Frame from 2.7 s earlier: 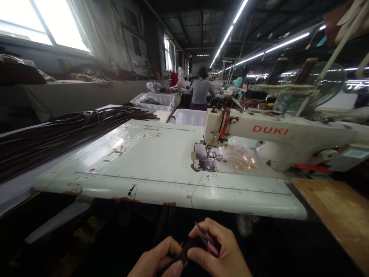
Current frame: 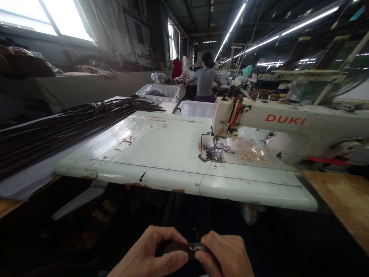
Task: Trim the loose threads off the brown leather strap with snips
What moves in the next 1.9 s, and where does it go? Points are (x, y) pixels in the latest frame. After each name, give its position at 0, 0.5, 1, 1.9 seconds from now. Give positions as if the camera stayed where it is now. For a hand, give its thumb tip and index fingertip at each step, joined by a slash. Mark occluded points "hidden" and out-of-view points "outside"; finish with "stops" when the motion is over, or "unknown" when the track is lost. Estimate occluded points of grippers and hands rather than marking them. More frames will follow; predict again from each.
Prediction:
brown leather strap: (180, 249) (178, 250) (189, 240) (176, 245)
pink-handled thread snips: (199, 249) (197, 248) (224, 239) (195, 261)
right hand: (198, 254)/(203, 258) (200, 250)/(204, 258) (201, 244)/(209, 248) (194, 252)/(192, 252)

